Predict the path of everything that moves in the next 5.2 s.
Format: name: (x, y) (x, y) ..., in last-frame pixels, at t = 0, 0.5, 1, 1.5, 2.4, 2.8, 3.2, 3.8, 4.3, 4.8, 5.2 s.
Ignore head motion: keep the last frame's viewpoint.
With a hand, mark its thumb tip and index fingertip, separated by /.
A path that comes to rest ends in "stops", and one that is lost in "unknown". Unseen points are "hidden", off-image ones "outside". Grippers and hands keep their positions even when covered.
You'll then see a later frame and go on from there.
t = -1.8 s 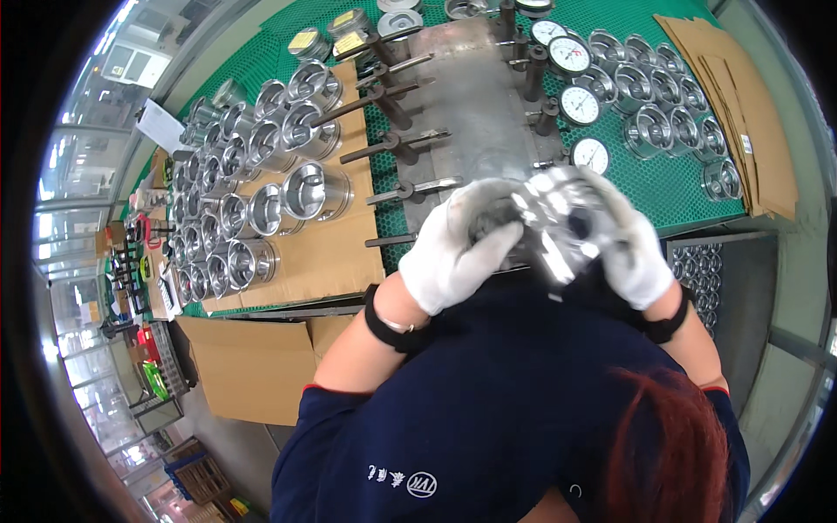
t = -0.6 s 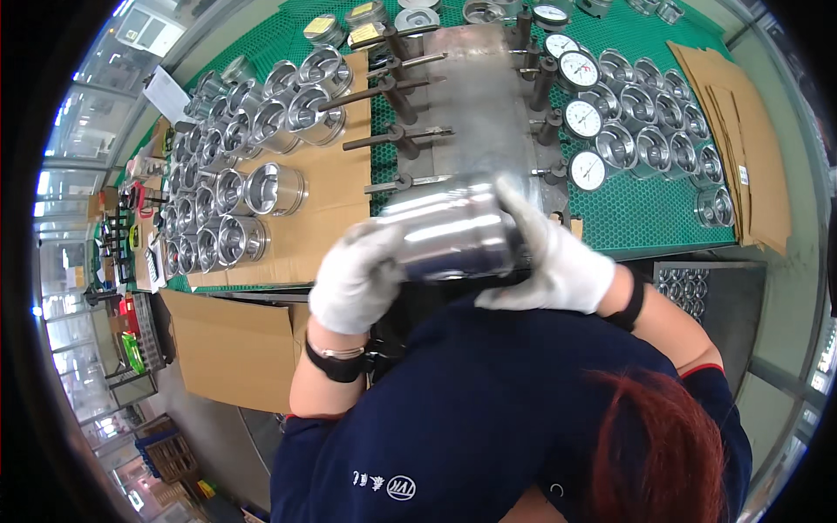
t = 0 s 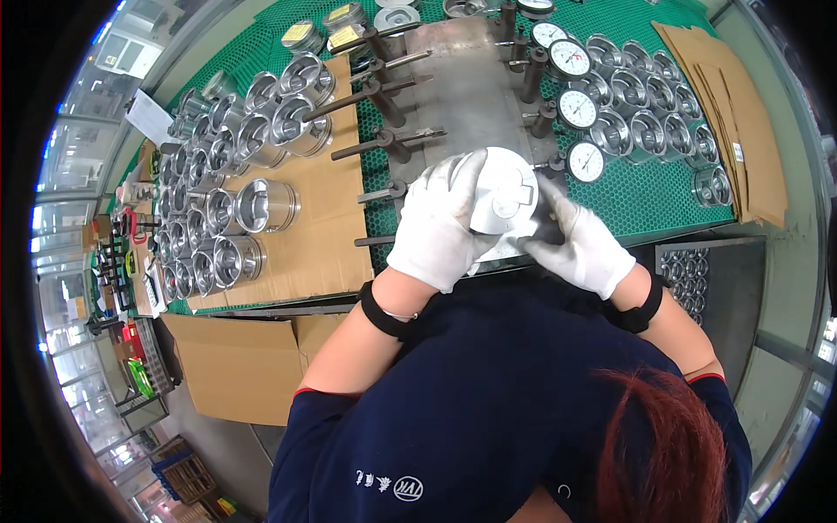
aluminium piston: (500, 192) (502, 165) (507, 191) (697, 189) (691, 185) stops
aluminium piston: (265, 207) (265, 207) (265, 207) (271, 201) (488, 206) (500, 184) (501, 166) (502, 164) (609, 234) (658, 191) (651, 180)
aluminium piston: (205, 271) (205, 271) (205, 271) (205, 271) (205, 271) (205, 271) (205, 271) (205, 271) (205, 271) (222, 265) (236, 260)
left hand: (501, 228)/(481, 151) (501, 203)/(480, 123) (498, 202)/(484, 143) (288, 193)/(255, 184) (441, 233)/(429, 180) (497, 225)/(482, 144) (498, 214)/(481, 123) (503, 200)/(480, 123) (493, 235)/(498, 186) (230, 252)/(222, 223) (235, 242)/(228, 227)
right hand: (523, 246)/(529, 174) (520, 241)/(531, 188) (532, 237)/(543, 167) (698, 201)/(693, 194) (494, 251)/(498, 151) (519, 243)/(530, 171) (519, 237)/(532, 183) (515, 235)/(532, 185) (620, 224)/(609, 178) (661, 204)/(655, 208) (679, 197)/(679, 192)

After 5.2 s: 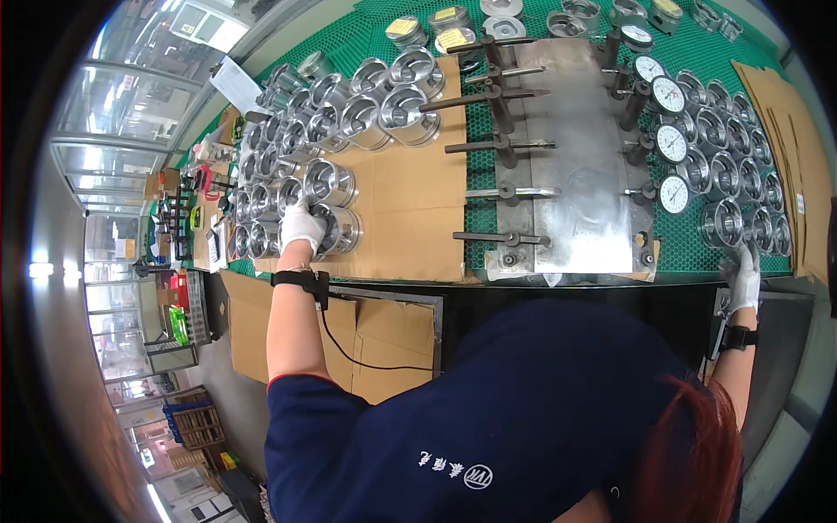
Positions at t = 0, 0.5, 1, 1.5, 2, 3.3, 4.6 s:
aluminium piston: (335, 229) (412, 237) (585, 246) (599, 203) (598, 185) (718, 290) (732, 196)
aluminium piston: (329, 230) (349, 229) (362, 229) stops
aluminium piston: (330, 183) (408, 173) stops
aluminium piston: (292, 195) (358, 175) stops
left hand: (320, 215)/(315, 200) (384, 227)/(381, 195) (571, 257)/(564, 181) (590, 238)/(582, 160) (591, 223)/(586, 145) (613, 278)/(637, 237) (731, 205)/(724, 188)
right hand: (745, 243)/(745, 238) (740, 192)/(746, 162) (584, 311)/(603, 176) (616, 250)/(630, 180) (604, 262)/(619, 209) (729, 305)/(745, 266) (699, 211)/(694, 196)

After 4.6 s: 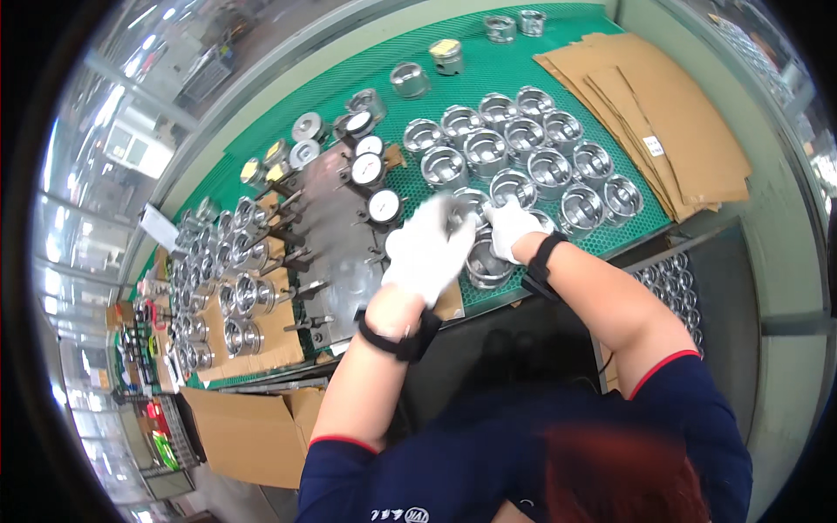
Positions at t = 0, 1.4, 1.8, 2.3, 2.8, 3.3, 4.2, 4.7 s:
bunch of four aluminium pistons: (502, 222) (470, 237) (635, 369) (630, 341) (629, 336) (627, 322) stops
bunch of four aluminium pistons: (585, 183) (674, 475) (667, 446) (643, 421) (628, 416) (604, 366) (607, 356) (602, 335)
left hand: (465, 221)/(459, 208) (474, 235)/(476, 222) (635, 382)/(643, 349) (630, 352)/(635, 342) (626, 347)/(638, 335) (591, 349)/(599, 343) (597, 348)/(602, 340) (576, 185)/(560, 159)
right hand: (497, 230)/(493, 219) (639, 480)/(652, 474) (644, 450)/(654, 444) (618, 431)/(626, 428) (602, 428)/(611, 420) (592, 370)/(593, 369) (596, 379)/(595, 367) (669, 428)/(674, 420)

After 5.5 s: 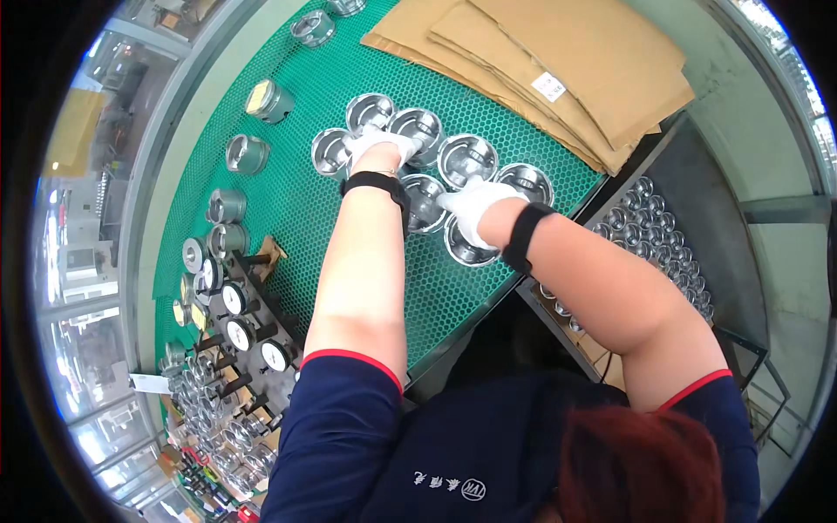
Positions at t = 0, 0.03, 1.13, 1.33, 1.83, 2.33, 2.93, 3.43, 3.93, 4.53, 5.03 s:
bunch of four aluminium pistons: (375, 140) (375, 140) (366, 146) (412, 182) (673, 353) (648, 289) stops
bunch of four aluminium pistons: (473, 199) (474, 198) (660, 341) (683, 381) (664, 394) (646, 387) (637, 379) (617, 319) stops
left hand: (423, 142)/(369, 126) (423, 141)/(371, 125) (395, 142)/(376, 118) (418, 188)/(403, 160) (672, 365)/(666, 341) (646, 302)/(650, 288) (628, 310)/(637, 290) (585, 368)/(580, 361) stops
right hand: (467, 215)/(445, 202) (467, 216)/(450, 202) (659, 364)/(656, 339) (677, 394)/(685, 373) (659, 402)/(666, 391) (641, 395)/(648, 386) (634, 386)/(634, 377) (612, 322)/(615, 320) (621, 325)/(620, 319) (644, 313)/(645, 311) (646, 322)/(645, 324)

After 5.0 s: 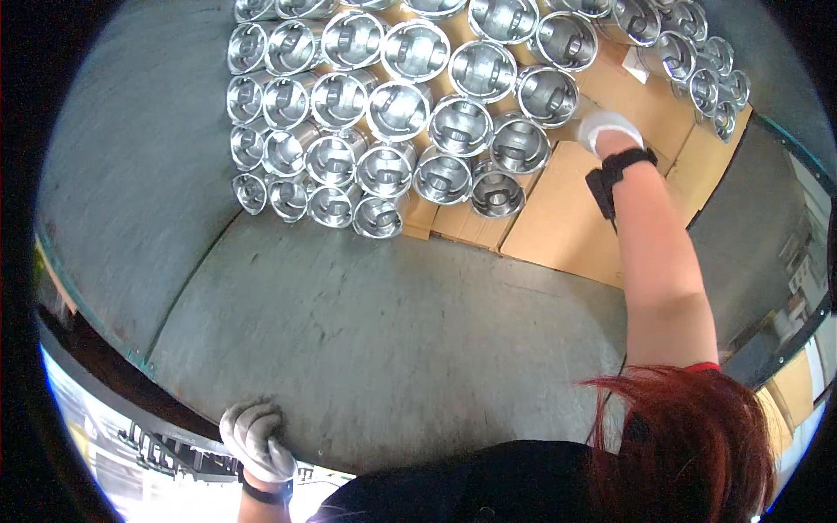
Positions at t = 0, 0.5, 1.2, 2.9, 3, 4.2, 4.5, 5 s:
aluminium piston: hidden hidden hidden (177, 488) (173, 487) (172, 482) (194, 487) (192, 468)
narrow cardboard strip: (582, 115) (682, 363) (507, 510) hidden hidden hidden hidden hidden
left hand: (278, 434)/(273, 423) (278, 407)/(271, 402) (387, 491)/(386, 480) (209, 495)/(195, 482) (211, 487)/(195, 477) (221, 498)/(216, 490) (214, 494)/(203, 484) (205, 476)/(187, 480)
right hand: (583, 125)/(587, 125) (658, 347)/(652, 313) (527, 488)/(539, 462) (194, 498)/(169, 483) (189, 495)/(168, 483) (187, 489)/(167, 477) (204, 494)/(179, 489) (206, 483)/(178, 470)

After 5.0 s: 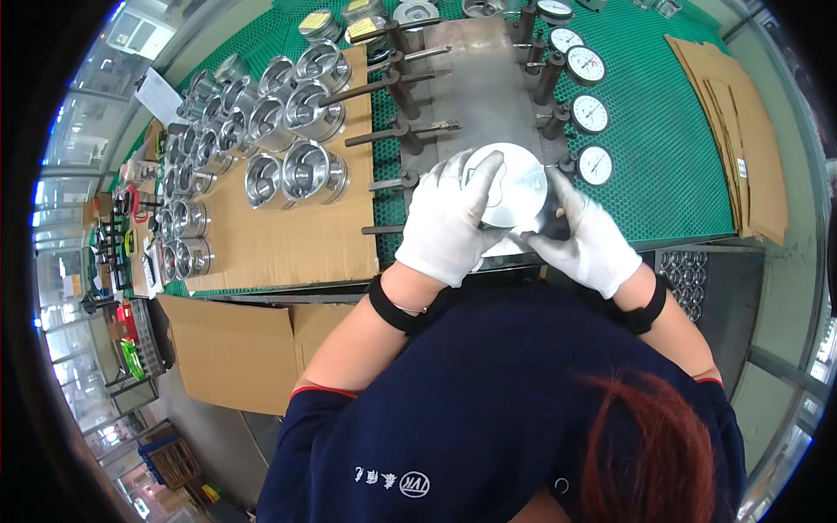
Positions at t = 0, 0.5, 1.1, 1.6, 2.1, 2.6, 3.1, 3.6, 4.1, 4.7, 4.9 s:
aluminium piston: (506, 186) (507, 163) (503, 160) (690, 134) (589, 71) (603, 63) stops
aluminium piston: (314, 173) (314, 173) (314, 173) (314, 173) (305, 209) (405, 209) (509, 191) (507, 165) (507, 163) (658, 144) (642, 112)
left hand: (506, 224)/(497, 154) (510, 201)/(503, 130) (506, 198)/(498, 130) (332, 161)/(317, 134) (327, 219)/(313, 223) (369, 231)/(377, 198) (506, 231)/(504, 154) (511, 204)/(498, 129) (509, 203)/(497, 125) (361, 155)/(327, 119) (281, 220)/(252, 199)
right hand: (531, 241)/(543, 163) (522, 241)/(543, 185) (522, 239)/(541, 188) (699, 147)/(696, 121) (594, 72)/(582, 77) (589, 207)/(565, 144) (517, 227)/(512, 147) (529, 244)/(539, 184) (527, 242)/(539, 183) (676, 155)/(674, 117) (656, 125)/(646, 121)

